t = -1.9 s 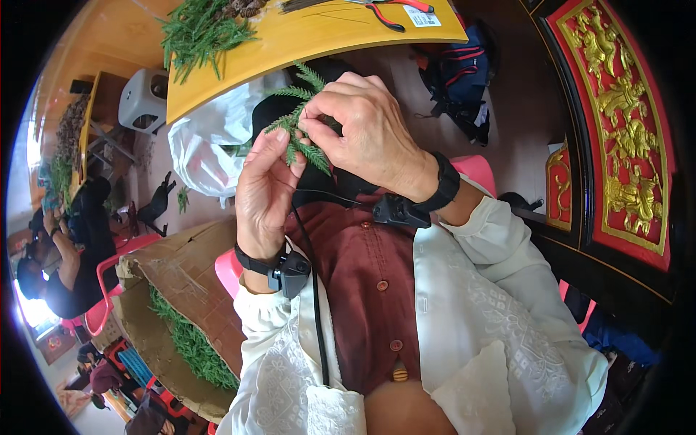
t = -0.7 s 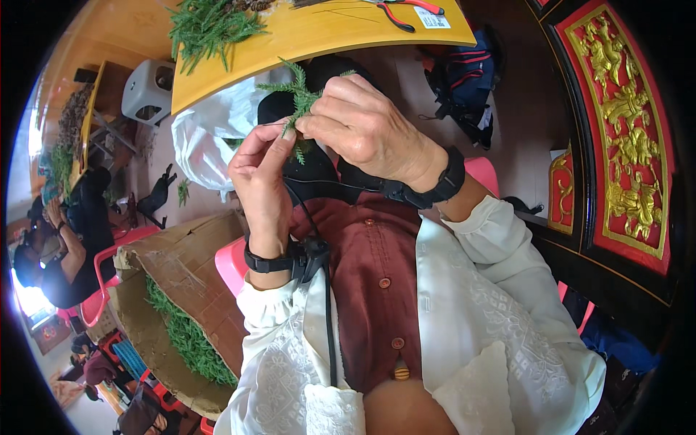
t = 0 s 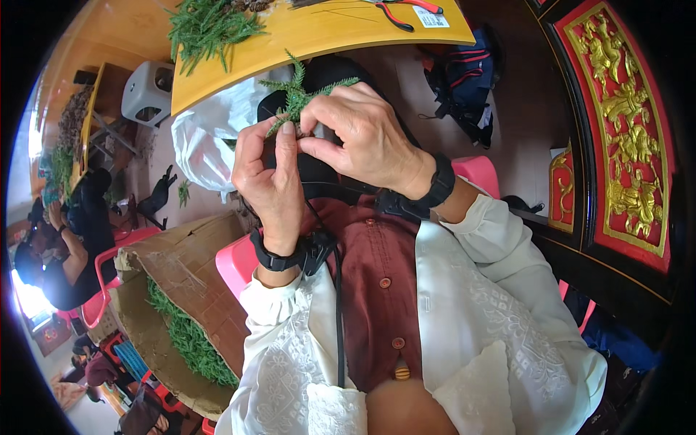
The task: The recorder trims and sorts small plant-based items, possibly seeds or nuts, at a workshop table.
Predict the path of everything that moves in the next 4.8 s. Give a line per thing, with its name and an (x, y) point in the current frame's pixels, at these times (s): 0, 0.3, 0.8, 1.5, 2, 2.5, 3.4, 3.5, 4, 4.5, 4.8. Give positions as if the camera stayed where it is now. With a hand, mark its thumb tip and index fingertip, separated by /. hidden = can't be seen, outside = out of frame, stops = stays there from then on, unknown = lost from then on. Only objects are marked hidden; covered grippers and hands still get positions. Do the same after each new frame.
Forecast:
green conifer sprig with wired cone: (296, 98) (309, 108) (328, 127) (321, 149) (322, 145) (320, 155) (322, 140) (325, 146) (324, 144) (329, 149) (329, 151)
left hand: (287, 128)/(282, 123) (300, 129)/(294, 124) (320, 135)/(314, 131) (310, 137)/(305, 134) (305, 135)/(308, 133) (299, 137)/(305, 138) (321, 142)/(315, 136) (318, 139)/(315, 134) (305, 136)/(307, 134) (315, 145)/(314, 139) (313, 144)/(316, 139)
right hand: (311, 134)/(314, 128) (314, 127)/(310, 113) (325, 114)/(322, 116) (316, 126)/(313, 123) (313, 123)/(311, 122) (314, 130)/(310, 126) (324, 122)/(321, 119) (321, 122)/(318, 118) (313, 124)/(310, 119) (315, 126)/(316, 123) (314, 125)/(317, 122)

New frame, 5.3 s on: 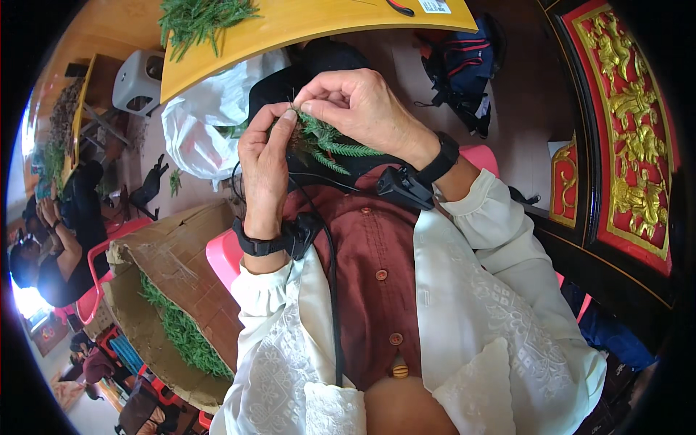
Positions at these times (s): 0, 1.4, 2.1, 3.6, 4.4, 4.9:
green conifer sprig with wired cone: (319, 137) (320, 150) (316, 113) (246, 165) (249, 191) (255, 181)
red and black needle-nose pliers: (399, 8) (399, 8) (399, 8) (312, 8) (288, 108) (298, 105)
left hand: (289, 112)/(300, 112) (294, 114)/(301, 120) (289, 93)/(286, 88) (215, 128)/(225, 128) (229, 140)/(243, 158) (243, 138)/(251, 153)
right hand: (308, 106)/(304, 103) (311, 110)/(307, 104) (304, 85)/(302, 84) (330, 29)/(323, 12) (330, 116)/(293, 100) (320, 111)/(310, 97)

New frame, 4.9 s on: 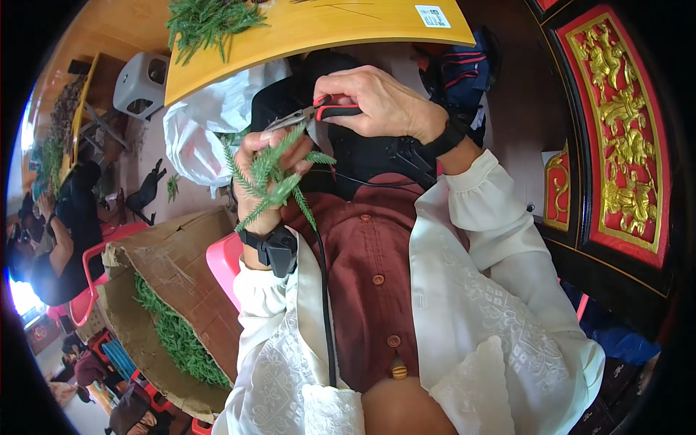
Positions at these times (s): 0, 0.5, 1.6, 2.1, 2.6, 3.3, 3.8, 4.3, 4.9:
green conifer sprig with wired cone: (274, 181) (299, 158) (297, 168) (292, 186) (302, 150) (304, 146) (289, 148) (291, 133) (287, 144)
red and black needle-nose pliers: (315, 112) (314, 108) (316, 108) (320, 115) (311, 112) (316, 108) (306, 114) (302, 107) (302, 115)
left hand: (264, 139)/(270, 155) (268, 121)/(274, 124) (269, 128)/(276, 121) (274, 141)/(290, 134) (274, 121)/(276, 118) (283, 123)/(283, 119) (260, 120)/(264, 117) (262, 120)/(265, 112) (256, 122)/(261, 114)
right hand: (334, 119)/(324, 106) (329, 120)/(327, 103) (332, 118)/(321, 96) (330, 120)/(323, 100) (323, 129)/(331, 118) (333, 121)/(342, 111) (317, 131)/(327, 119) (312, 125)/(326, 115) (312, 128)/(324, 118)

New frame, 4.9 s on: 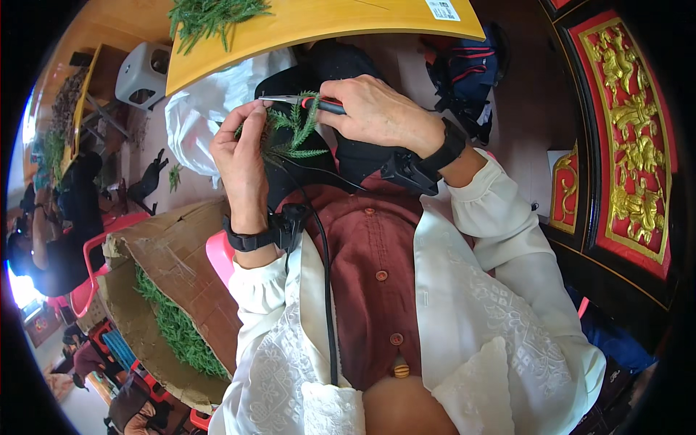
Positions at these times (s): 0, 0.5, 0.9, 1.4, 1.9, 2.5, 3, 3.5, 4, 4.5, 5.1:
green conifer sprig with wired cone: (290, 133) (269, 141) (250, 137) (251, 135) (279, 140) (277, 147) (275, 149) (266, 150) (259, 158) (232, 144) (250, 5)
red and black needle-nose pliers: (307, 102) (288, 100) (256, 104) (277, 113) (300, 112) (295, 120) (294, 117) (286, 113) (304, 95) (293, 71) outside
left hand: (258, 109)/(263, 101) (241, 116)/(252, 112) (222, 127)/(227, 118) (231, 127)/(235, 111) (251, 124)/(263, 111) (248, 126)/(258, 117) (244, 126)/(258, 115) (230, 125)/(241, 124) (225, 104)/(240, 106) (171, 93)/(201, 77) (217, 10)/outside
right hand: (317, 117)/(330, 106) (301, 108)/(311, 95) (277, 100)/(276, 85) (287, 141)/(290, 136) (312, 141)/(310, 129) (309, 152)/(305, 138) (310, 144)/(313, 135) (317, 124)/(314, 116) (329, 102)/(322, 95) (326, 83)/(325, 77) outside

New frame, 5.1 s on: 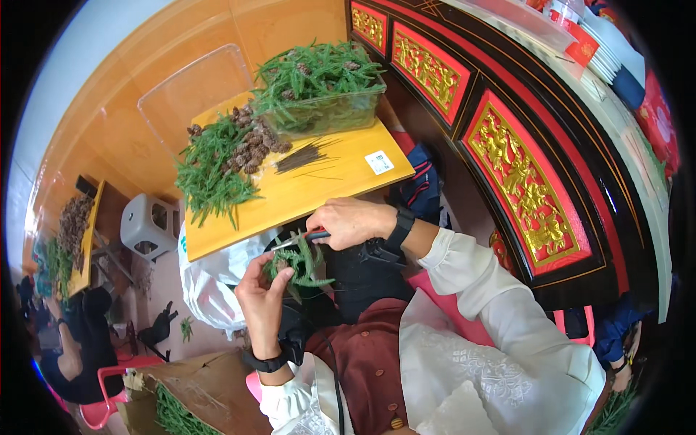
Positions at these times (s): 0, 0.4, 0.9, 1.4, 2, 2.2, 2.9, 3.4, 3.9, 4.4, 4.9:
green conifer sprig with wired cone: (298, 268) (295, 49) hidden hidden hidden hidden hidden hidden hidden hidden hidden
red and black needle-nose pliers: (306, 237) (335, 42) (349, 47) (336, 117) (344, 153) (341, 157) (349, 156) stops
small brown pine cone: hidden hidden hidden hidden hidden hidden hidden (253, 158) (281, 182) (288, 187) (294, 187)
thin dark wire: (323, 177) (323, 177) (323, 177) (323, 177) (323, 177) (323, 177) (322, 196) (338, 202) (295, 203) (295, 217) (297, 217)
left hand: (288, 272)/(273, 253) (263, 204)/(247, 189) (276, 199)/(266, 189) (294, 176)/(289, 175) (302, 178)/(297, 167) (315, 177)/(306, 160) (259, 161)/(255, 152) (252, 156)/(250, 154) (273, 183)/(272, 179) (285, 189)/(283, 183) (292, 189)/(291, 182)
right hand: (322, 242)/(318, 236) (320, 54)/(329, 59) (345, 55)/(353, 50) (322, 113)/(328, 105) (332, 153)/(339, 140) (329, 154)/(332, 142) (319, 183)/(316, 172) (329, 177)/(326, 172) (294, 177)/(292, 173) (299, 184)/(297, 179) (305, 185)/(303, 176)

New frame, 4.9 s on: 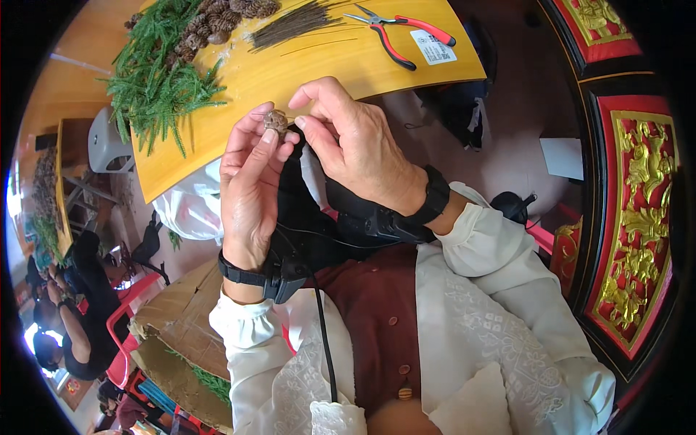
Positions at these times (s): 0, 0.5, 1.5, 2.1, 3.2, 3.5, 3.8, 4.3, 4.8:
small brown pine cone: (275, 123) (281, 129) (296, 130) (295, 146) (303, 145) (319, 154) (331, 156) (321, 158) (312, 165)
thin dark wire: (291, 123) (296, 125) (299, 122) (306, 136) (316, 127) (330, 127) (343, 120) (344, 122) (334, 146)
left hand: (270, 134)/(268, 107) (258, 131)/(265, 112) (274, 128)/(288, 110) (262, 140)/(288, 124) (276, 135)/(295, 125) (303, 144)/(305, 128) (321, 142)/(317, 124) (320, 145)/(335, 146) (305, 156)/(327, 161)
right hand: (309, 120)/(302, 100) (308, 125)/(308, 114) (328, 122)/(330, 117) (330, 128)/(333, 125) (340, 118)/(331, 109) (343, 118)/(323, 113) (337, 132)/(322, 130) (337, 130)/(335, 133) (333, 145)/(325, 142)

